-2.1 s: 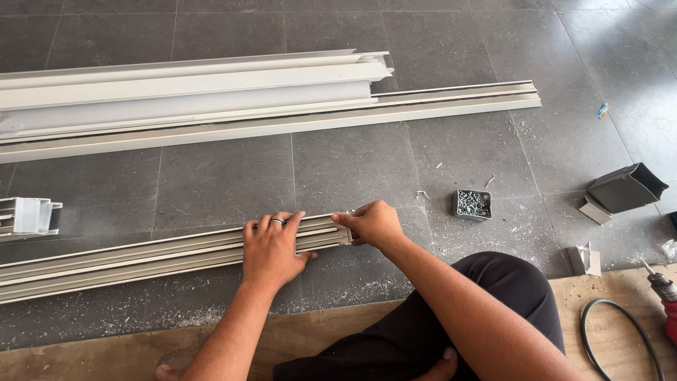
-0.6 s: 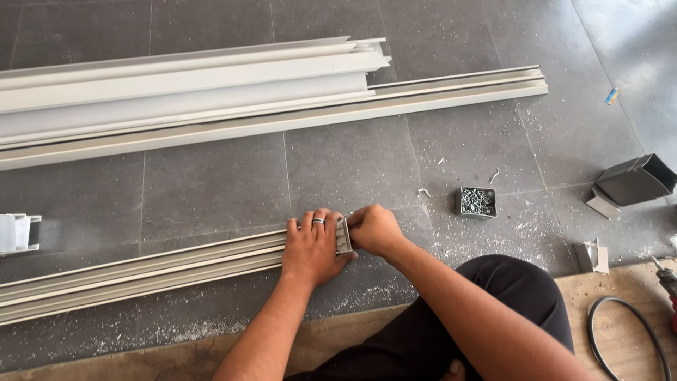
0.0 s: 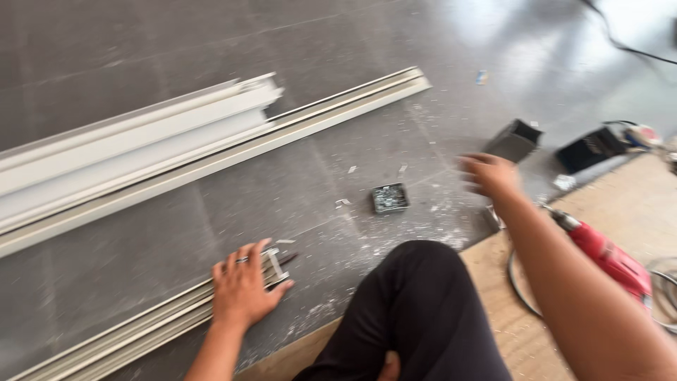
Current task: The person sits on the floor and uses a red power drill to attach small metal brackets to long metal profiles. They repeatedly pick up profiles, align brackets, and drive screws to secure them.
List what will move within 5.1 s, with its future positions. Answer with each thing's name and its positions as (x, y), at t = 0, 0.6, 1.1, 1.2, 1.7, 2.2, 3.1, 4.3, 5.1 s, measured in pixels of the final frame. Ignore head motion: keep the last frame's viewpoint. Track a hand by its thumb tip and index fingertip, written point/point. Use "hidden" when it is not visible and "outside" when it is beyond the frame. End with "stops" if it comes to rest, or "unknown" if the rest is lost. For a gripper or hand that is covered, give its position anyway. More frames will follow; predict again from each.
long grooved metal profile: (148, 328) (234, 278) (234, 278) (234, 278) (234, 278) (234, 278) (234, 278) (234, 278) (79, 357)
red power drill: (613, 265) (611, 260) (600, 248) (585, 232) (486, 80) (324, 129) (310, 172) (294, 237) (253, 194)
small box of screws: (389, 198) (394, 194) (339, 186) (310, 187) (246, 213) (239, 221) (251, 213) stops
left hand: (289, 282)/(262, 240) (385, 219)/(386, 198) (332, 207)/(330, 193) (305, 208)/(300, 194) (254, 230)/(240, 219) (242, 233)/(235, 227) (207, 201)/(213, 198) (283, 282)/(241, 247) (291, 277)/(265, 241)
right hand: (470, 162)/(465, 159) (652, 250)/(660, 285) (620, 243)/(615, 274) (603, 226)/(599, 252) (524, 131)/(449, 111) (362, 149)/(333, 128) (338, 195)/(309, 165) (338, 237)/(309, 184) (323, 180)/(321, 168)

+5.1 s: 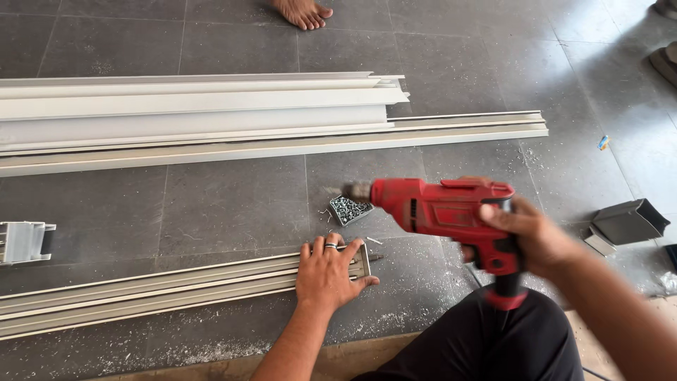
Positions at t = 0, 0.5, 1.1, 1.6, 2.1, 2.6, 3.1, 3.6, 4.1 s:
red power drill: (444, 212) (453, 241) (406, 242) (391, 251) (384, 252) (383, 250) (381, 248) (380, 250) (402, 232)
right hand: (479, 211)/(457, 193) (456, 253)/(437, 210) (404, 257)/(402, 221) (410, 279)/(379, 234) (411, 277)/(372, 238) (408, 273)/(372, 237) (406, 273)/(370, 235) (402, 272)/(367, 237) (409, 265)/(382, 208)

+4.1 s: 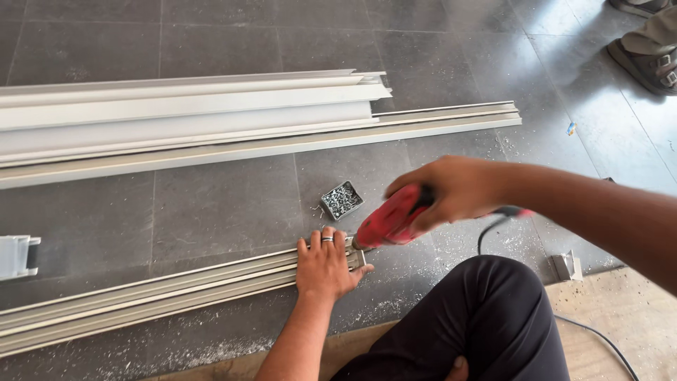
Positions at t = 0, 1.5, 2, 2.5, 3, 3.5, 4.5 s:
long grooved metal profile: (180, 297) (174, 294) (174, 294) (174, 294) (160, 300) (175, 303) (168, 301)
red power drill: (397, 217) (420, 174) (400, 193) (403, 198) (436, 193) (436, 227) (388, 259)
small metal bracket: (358, 256) (373, 247) (373, 247) (373, 247) (369, 250) (360, 257) (350, 255)
left hand: (369, 268)/(338, 234) (315, 171)/(313, 165) (282, 166)/(290, 167) (286, 178)/(294, 179) (363, 259)/(325, 221) (368, 270)/(324, 237) (368, 275)/(326, 235)
right hand: (406, 246)/(376, 197) (448, 168)/(414, 174) (422, 188)/(402, 191) (421, 200)/(401, 184) (456, 199)/(436, 178) (439, 242)/(418, 205) (413, 286)/(364, 254)

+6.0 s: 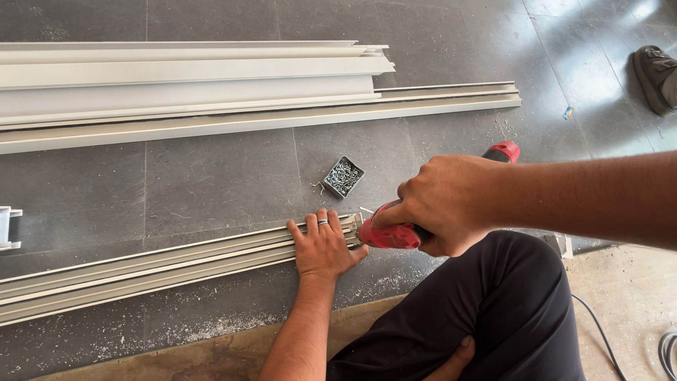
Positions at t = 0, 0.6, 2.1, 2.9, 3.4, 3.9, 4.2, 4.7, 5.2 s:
long grooved metal profile: (180, 267) (178, 267) (179, 263) (164, 265) (177, 262) (179, 264) (184, 267) (176, 264) (165, 264)
red power drill: (400, 230) (391, 231) (396, 225) (388, 223) (407, 216) (421, 218) (431, 218) (426, 217) (397, 222)
right hand: (428, 243)/(384, 224) (428, 244)/(363, 230) (429, 239)/(385, 229) (411, 239)/(375, 210) (426, 241)/(388, 196) (413, 236)/(399, 196) (415, 241)/(394, 208) (407, 235)/(401, 207) (402, 251)/(391, 208)

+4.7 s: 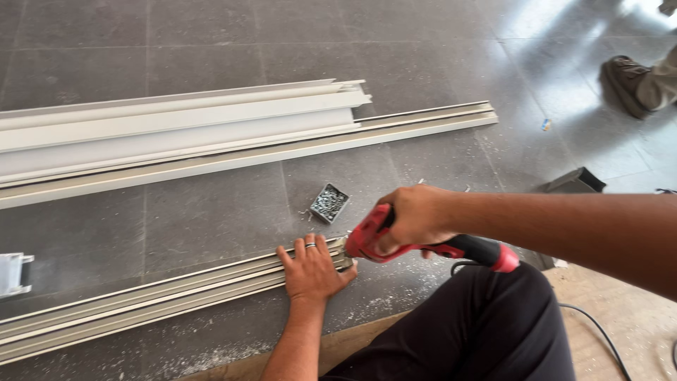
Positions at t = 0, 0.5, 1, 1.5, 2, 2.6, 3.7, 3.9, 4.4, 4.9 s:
long grooved metal profile: (175, 300) (165, 301) (164, 299) (161, 300) (150, 307) (21, 350) outside outside (409, 137) (327, 239)
red power drill: (383, 235) (368, 241) (362, 244) (420, 205) (450, 229) (449, 217) stops
small metal bracket: (344, 253) (344, 252) (341, 249) (342, 251) (343, 255) hidden hidden (276, 317) outside hidden
left hand: (355, 266)/(314, 238) (356, 268)/(316, 238) (357, 269)/(317, 236) (356, 265)/(316, 233) (244, 258)/(230, 248) (106, 296)/(106, 307) outside unknown
right hand: (380, 253)/(378, 228) (377, 269)/(368, 229) (385, 266)/(359, 234) (442, 218)/(413, 183) (461, 210)/(456, 225) (319, 264)/(314, 218) (254, 293)/(248, 237) (249, 296)/(254, 238) (556, 96)/(465, 84) (525, 208)/(470, 175)

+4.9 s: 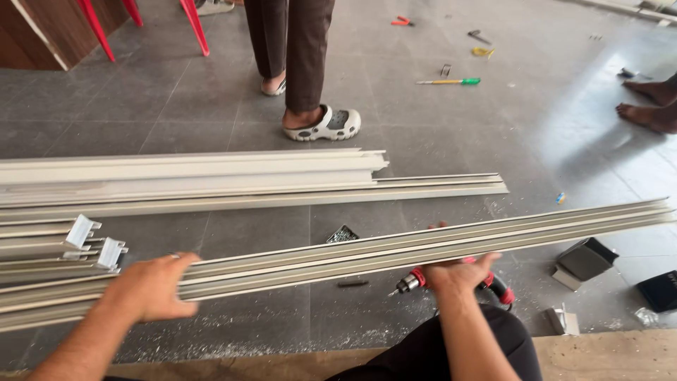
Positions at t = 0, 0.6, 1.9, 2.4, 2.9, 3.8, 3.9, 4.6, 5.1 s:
long grooved metal profile: (328, 261) (255, 278) (245, 295) (229, 297) (203, 300) (191, 298) (189, 297) (189, 298) (183, 299)
small metal bracket: (557, 321) (557, 321) (569, 277) (513, 253) (395, 231) (367, 269) (366, 266) (359, 281) (349, 274)
small metal bracket: (570, 323) (570, 323) (577, 279) (519, 251) (399, 228) (395, 233) stops
left hand: (192, 309)/(192, 261) (113, 319)/(127, 273) (235, 320)/(235, 278) (239, 314)/(236, 276) (251, 316)/(247, 273) (275, 310)/(270, 272) (274, 310)/(270, 271) (273, 310)/(268, 271) (303, 299)/(296, 266)
right hand: (504, 259)/(459, 230) (404, 246)/(378, 242) (537, 295)/(561, 277) (506, 257)/(512, 251) (392, 247)/(391, 235) (370, 269)/(374, 258) (369, 271)/(371, 256) (359, 287)/(363, 284) (350, 275)/(357, 273)

